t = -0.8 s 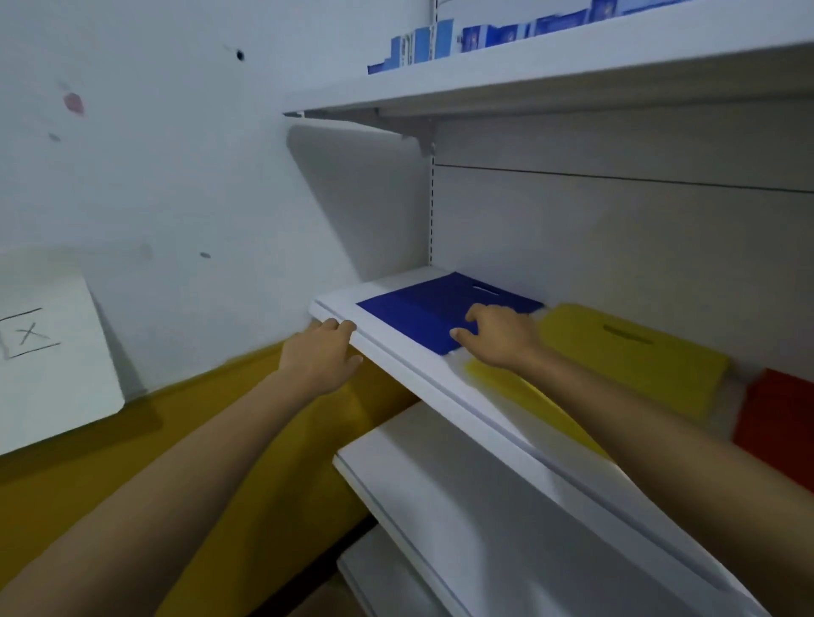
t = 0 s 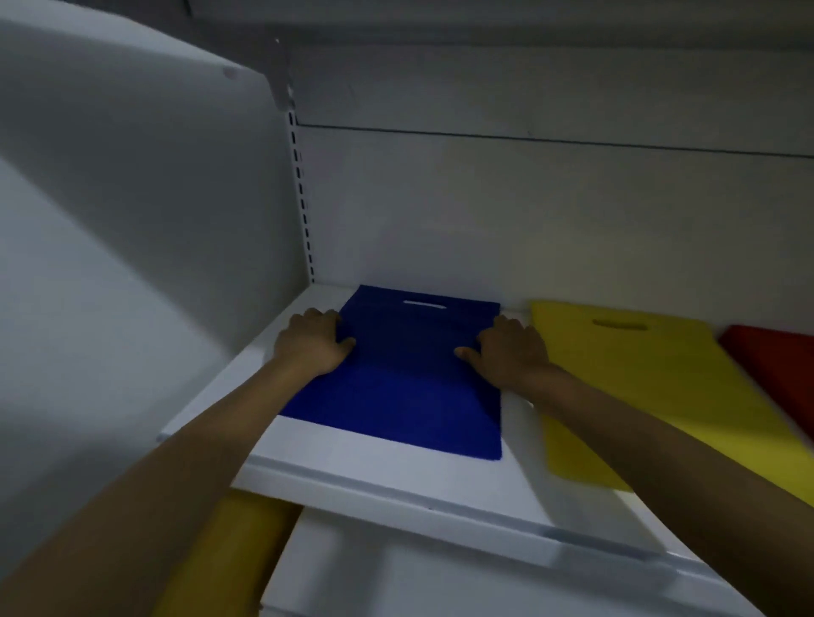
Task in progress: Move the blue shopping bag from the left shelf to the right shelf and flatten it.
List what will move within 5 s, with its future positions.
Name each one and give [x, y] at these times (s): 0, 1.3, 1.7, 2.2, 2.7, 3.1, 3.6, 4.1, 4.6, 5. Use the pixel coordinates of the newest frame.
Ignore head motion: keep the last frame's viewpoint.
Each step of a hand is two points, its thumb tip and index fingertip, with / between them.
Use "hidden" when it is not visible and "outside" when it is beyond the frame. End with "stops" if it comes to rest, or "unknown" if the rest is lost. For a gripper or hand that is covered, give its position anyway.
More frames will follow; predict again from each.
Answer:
blue shopping bag: [407, 366] [422, 339] [506, 320] outside outside outside outside outside outside outside
left hand: [356, 338]/[339, 317] [350, 282]/[347, 292] [424, 250]/[424, 255] outside outside outside outside outside outside outside
right hand: [455, 344]/[485, 353] [510, 312]/[519, 307] [621, 304]/[628, 309] outside unknown

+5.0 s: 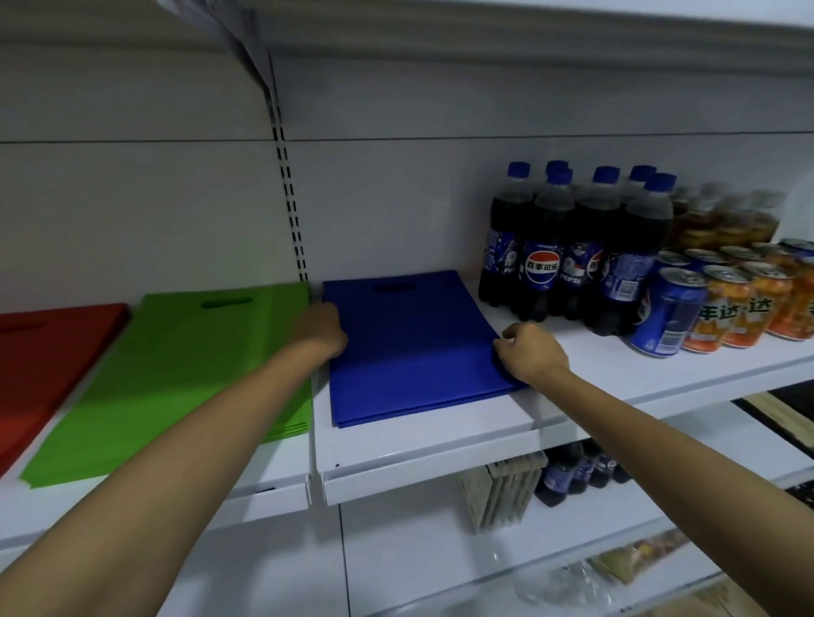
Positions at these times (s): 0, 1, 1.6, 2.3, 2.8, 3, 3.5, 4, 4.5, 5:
blue shopping bag: [413, 343] hidden hidden hidden hidden hidden [505, 295] stops
blue shopping bag: outside outside outside outside outside outside outside outside outside [259, 378]
right hand: [501, 338]/[506, 342] outside outside outside outside outside outside outside outside [412, 400]/[420, 409]

